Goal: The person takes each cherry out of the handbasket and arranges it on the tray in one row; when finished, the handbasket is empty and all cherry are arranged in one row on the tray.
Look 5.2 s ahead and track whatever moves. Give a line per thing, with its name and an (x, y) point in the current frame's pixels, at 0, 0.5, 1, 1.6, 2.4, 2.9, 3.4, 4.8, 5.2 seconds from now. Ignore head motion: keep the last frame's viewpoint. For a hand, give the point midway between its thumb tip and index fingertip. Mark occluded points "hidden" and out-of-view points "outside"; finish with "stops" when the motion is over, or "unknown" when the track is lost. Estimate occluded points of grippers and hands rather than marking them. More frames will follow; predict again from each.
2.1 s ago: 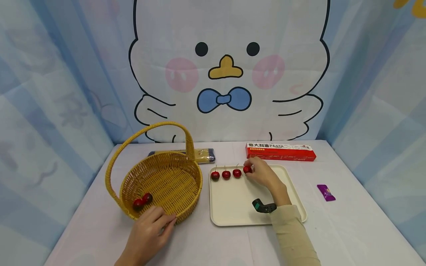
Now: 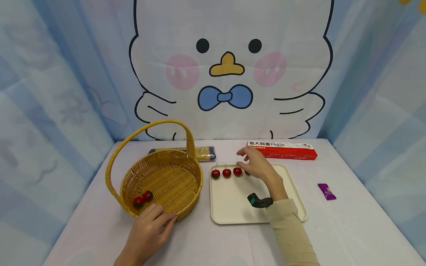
red cherry: (148, 196) (148, 196) (148, 196) (148, 196) (148, 196) (148, 196) (149, 197) (163, 181) (173, 177)
left hand: (178, 218) (178, 218) (178, 218) (179, 217) (170, 220) stops
right hand: (238, 159) (220, 154) (196, 156) (171, 162) (152, 178) (149, 191) (150, 198) (164, 183) (174, 179)

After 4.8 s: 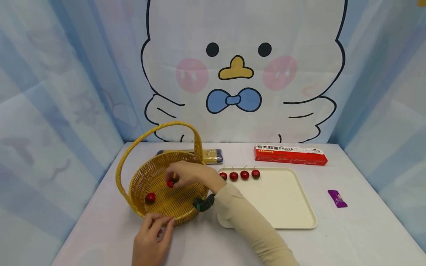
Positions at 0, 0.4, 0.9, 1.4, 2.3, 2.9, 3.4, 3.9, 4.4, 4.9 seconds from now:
red cherry: (171, 183) (181, 178) (201, 174) (224, 175) (251, 167) (266, 170) (266, 174) stops
right hand: (172, 184) (182, 180) (201, 176) (225, 175) (251, 168) (264, 169) (265, 173) (265, 173) (265, 169) (255, 161)

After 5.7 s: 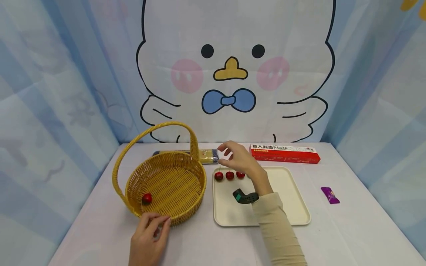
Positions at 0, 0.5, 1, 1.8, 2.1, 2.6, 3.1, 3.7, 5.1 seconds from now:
red cherry: (146, 199) (146, 199) (146, 199) (146, 199) (146, 199) (146, 199) (147, 195) (149, 191) (183, 172)
right hand: (219, 156) (201, 157) (184, 163) (159, 174) (152, 179) (145, 195) (148, 202) (151, 197) (182, 176)

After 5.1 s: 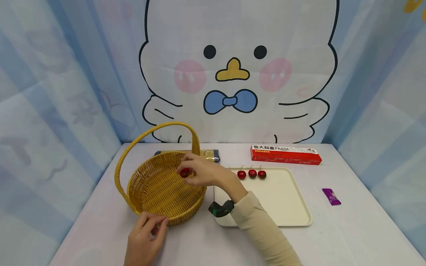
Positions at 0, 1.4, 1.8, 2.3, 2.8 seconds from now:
red cherry: (185, 172) (249, 168) (261, 168) (271, 171) (272, 173)
right hand: (183, 176) (248, 169) (261, 168) (270, 171) (272, 173)

